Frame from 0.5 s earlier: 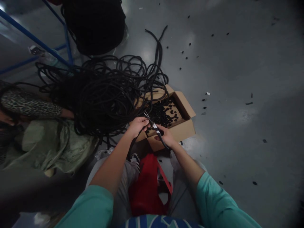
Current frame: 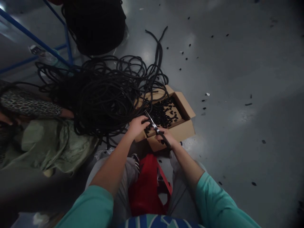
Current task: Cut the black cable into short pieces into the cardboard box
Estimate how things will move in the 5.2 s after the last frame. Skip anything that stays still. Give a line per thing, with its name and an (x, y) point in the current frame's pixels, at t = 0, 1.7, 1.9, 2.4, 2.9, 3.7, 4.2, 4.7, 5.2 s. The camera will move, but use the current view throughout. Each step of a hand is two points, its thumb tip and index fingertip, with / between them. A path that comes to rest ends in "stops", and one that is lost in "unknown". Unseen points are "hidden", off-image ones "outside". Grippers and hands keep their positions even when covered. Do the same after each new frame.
left hand: (148, 123)/(149, 120) (148, 116)/(148, 122) (147, 117)/(147, 121) (150, 122)/(147, 120) (149, 122)/(148, 122) (147, 123)/(149, 122) (149, 124)/(151, 124) (148, 121)/(147, 127) (145, 118)/(147, 121)

